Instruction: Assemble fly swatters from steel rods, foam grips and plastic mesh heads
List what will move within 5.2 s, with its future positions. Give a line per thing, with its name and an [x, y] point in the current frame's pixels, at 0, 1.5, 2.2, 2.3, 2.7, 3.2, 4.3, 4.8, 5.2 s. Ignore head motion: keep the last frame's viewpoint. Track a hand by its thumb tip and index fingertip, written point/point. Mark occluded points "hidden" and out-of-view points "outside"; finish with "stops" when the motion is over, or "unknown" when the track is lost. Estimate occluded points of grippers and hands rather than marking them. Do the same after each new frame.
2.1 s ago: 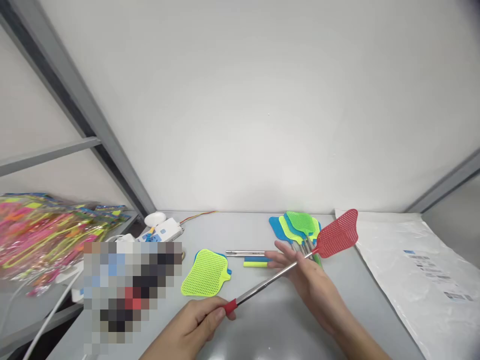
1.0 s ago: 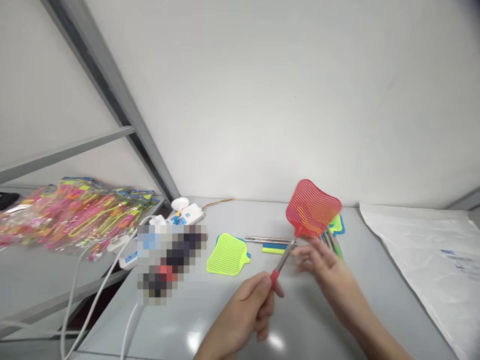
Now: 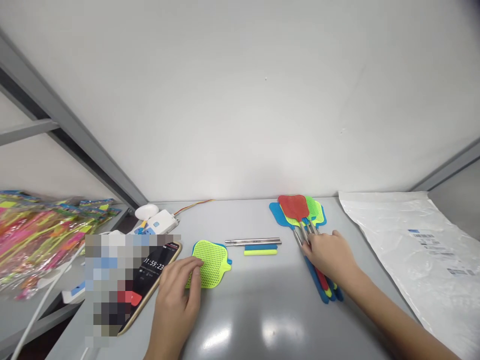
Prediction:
red fly swatter: [306, 234] [281, 268] stops
yellow-green foam grip: [260, 252] [260, 252] [260, 252] [263, 259] [268, 272] [268, 279] hidden hidden [213, 302]
telescopic steel rod: [253, 240] [243, 242] [284, 209] [291, 216] [303, 226] [287, 245] [264, 279] [233, 285] [224, 274]
left hand: [199, 274]/[204, 267] [218, 280]/[225, 274] [249, 269]/[249, 262] [248, 270]/[248, 265] [257, 281]/[257, 276] [274, 284]/[273, 280] [260, 296]/[270, 313] [226, 314]/[234, 334] [178, 276]/[214, 277]
right hand: [308, 239]/[315, 252] [249, 240]/[254, 240] [282, 212]/[281, 211] [288, 217]/[286, 216] [302, 219]/[304, 219] [278, 249]/[281, 255] [257, 229]/[271, 265] [234, 234]/[233, 283] [244, 209]/[235, 249]

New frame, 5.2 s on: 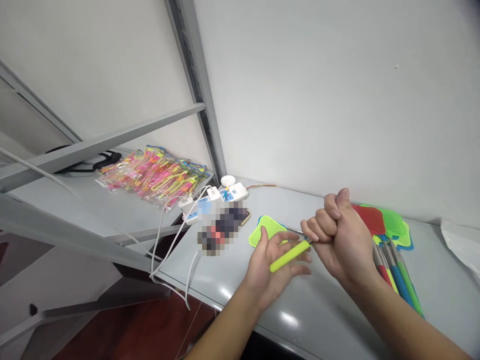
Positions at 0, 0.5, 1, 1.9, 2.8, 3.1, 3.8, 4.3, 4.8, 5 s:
yellow-green mesh head: [266, 231] [266, 231] [266, 231] [281, 232] [406, 234] [395, 235] [376, 233] [366, 233] [391, 215] [437, 206]
yellow-green foam grip: [289, 256] [285, 267] [285, 279] [248, 310] [300, 307] [319, 306] [315, 306] hidden hidden hidden
telescopic steel rod: [323, 233] [328, 240] [294, 238] [259, 243] [348, 270] [347, 276] [337, 274] [325, 266] [339, 255] [357, 253]
left hand: [266, 226]/[296, 237] [259, 231]/[278, 252] [285, 255]/[303, 288] [259, 255]/[268, 266] [343, 280]/[348, 293] [335, 282]/[348, 311] [327, 282]/[336, 309] [323, 277]/[317, 296] [317, 274]/[311, 295] [321, 279]/[316, 297]
right hand: [354, 186]/[337, 217] [349, 200]/[327, 236] [286, 208]/[292, 234] [277, 221]/[283, 227] [434, 230]/[424, 214] [419, 227]/[394, 213] [397, 222]/[375, 210] [378, 226]/[364, 211] [407, 207]/[393, 203] [421, 218]/[398, 219]

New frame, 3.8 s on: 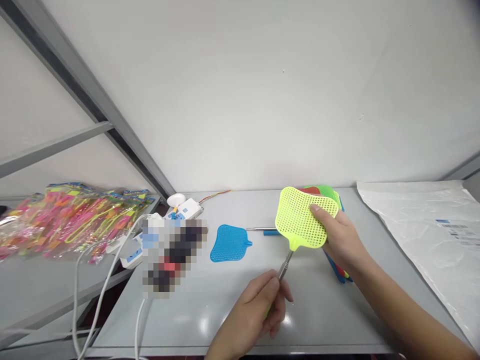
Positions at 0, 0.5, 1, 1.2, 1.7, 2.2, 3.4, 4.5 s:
yellow-green mesh head: [305, 217] [297, 220] [314, 197] [338, 181] [414, 138] outside [478, 116] [327, 197]
yellow-green foam grip: [269, 309] hidden hidden hidden hidden hidden [250, 285] hidden
telescopic steel rod: [285, 266] [276, 262] [285, 247] [298, 239] [323, 221] [347, 214] [342, 216] [278, 256]
left hand: [277, 278]/[289, 301] [274, 274]/[274, 296] [271, 273]/[272, 296] [276, 275]/[277, 295] [274, 277]/[269, 295] [256, 283]/[248, 301] [255, 284]/[250, 303] [252, 286]/[253, 308]
right hand: [313, 203]/[301, 196] [302, 211]/[294, 200] [321, 187]/[315, 185] [331, 194]/[320, 199] [321, 216]/[311, 232] [356, 201]/[348, 214] [335, 211]/[307, 209] [336, 202]/[326, 192]

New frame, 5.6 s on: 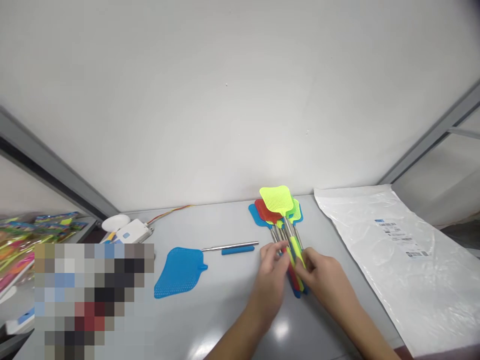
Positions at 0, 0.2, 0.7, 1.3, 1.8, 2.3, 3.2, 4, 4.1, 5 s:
yellow-green mesh head: [277, 200] [275, 203] [252, 222] stops
blue mesh head: [180, 271] [180, 271] [181, 282] [181, 306] [155, 317] [155, 317] [155, 317] [155, 317] [155, 317] [245, 225]
yellow-green foam grip: [300, 262] [297, 251] [296, 255] [296, 259] stops
blue foam grip: [238, 250] [238, 250] [238, 250] [238, 250] [249, 252] [226, 252] [225, 260] [201, 306] hidden hidden
telescopic steel rod: [231, 246] [231, 246] [230, 251] [225, 250] [248, 217] [236, 216] [230, 227] [158, 305] [158, 304] [212, 271]
right hand: [295, 259]/[306, 270] [296, 255]/[305, 265] [247, 251]/[255, 251] [229, 252]/[232, 252] [242, 236]/[242, 236] [222, 235]/[225, 231] [196, 233]/[180, 234] [161, 248]/[157, 283] [154, 252]/[146, 287] [248, 222]/[255, 230]

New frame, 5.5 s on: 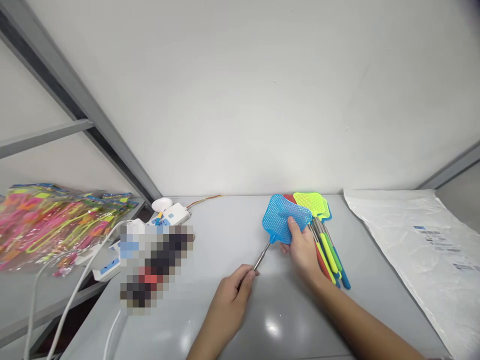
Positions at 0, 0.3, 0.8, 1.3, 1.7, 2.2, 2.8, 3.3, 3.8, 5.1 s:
blue mesh head: [285, 219] [284, 219] [283, 220] [277, 222] [281, 218] [263, 221] [296, 203] [333, 182] [340, 162] [407, 148]
blue foam grip: hidden hidden hidden [248, 305] [236, 313] [221, 322] hidden hidden hidden hidden
telescopic steel rod: [262, 257] [261, 258] [263, 259] [262, 269] [255, 250] [244, 265] [267, 248] [285, 238] [287, 230] [330, 217]
left hand: [255, 271]/[259, 284] [255, 271]/[259, 284] [255, 274]/[262, 289] [253, 276]/[260, 296] [245, 269]/[244, 281] [244, 261]/[253, 276] [250, 272]/[247, 295] [251, 278]/[247, 301] [250, 277]/[247, 302] [233, 287]/[236, 301]
right hand: [290, 217]/[290, 229] [288, 219]/[288, 228] [286, 219]/[285, 226] [281, 223]/[285, 233] [279, 221]/[285, 235] [258, 241]/[265, 250] [286, 216]/[295, 227] [295, 211]/[290, 221] [280, 225]/[277, 240] [288, 235]/[284, 248]

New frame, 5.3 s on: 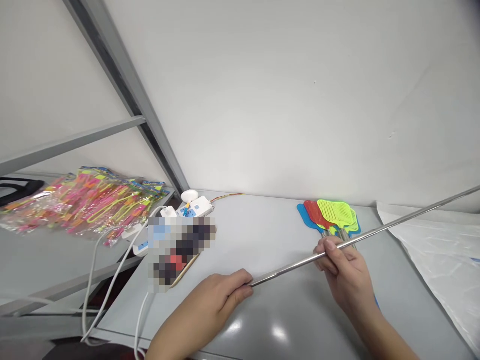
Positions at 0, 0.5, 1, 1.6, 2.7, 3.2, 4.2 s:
blue mesh head: outside outside outside hidden hidden [469, 224] [321, 225]
blue foam grip: hidden hidden [197, 245] [211, 241] [238, 262] [245, 267] [222, 305]
telescopic steel rod: [364, 237] [357, 245] [355, 236] [357, 225] [365, 243] [348, 249] [270, 267]
left hand: [249, 289]/[253, 295] [222, 294]/[230, 284] [187, 247]/[186, 236] [194, 243]/[196, 236] [222, 248]/[224, 275] [226, 253]/[227, 281] [214, 302]/[206, 339]
right hand: [330, 238]/[325, 250] [380, 226]/[369, 238] [365, 229]/[360, 225] [369, 223]/[367, 224] [338, 238]/[315, 233] [324, 238]/[299, 237] [330, 224]/[315, 218]

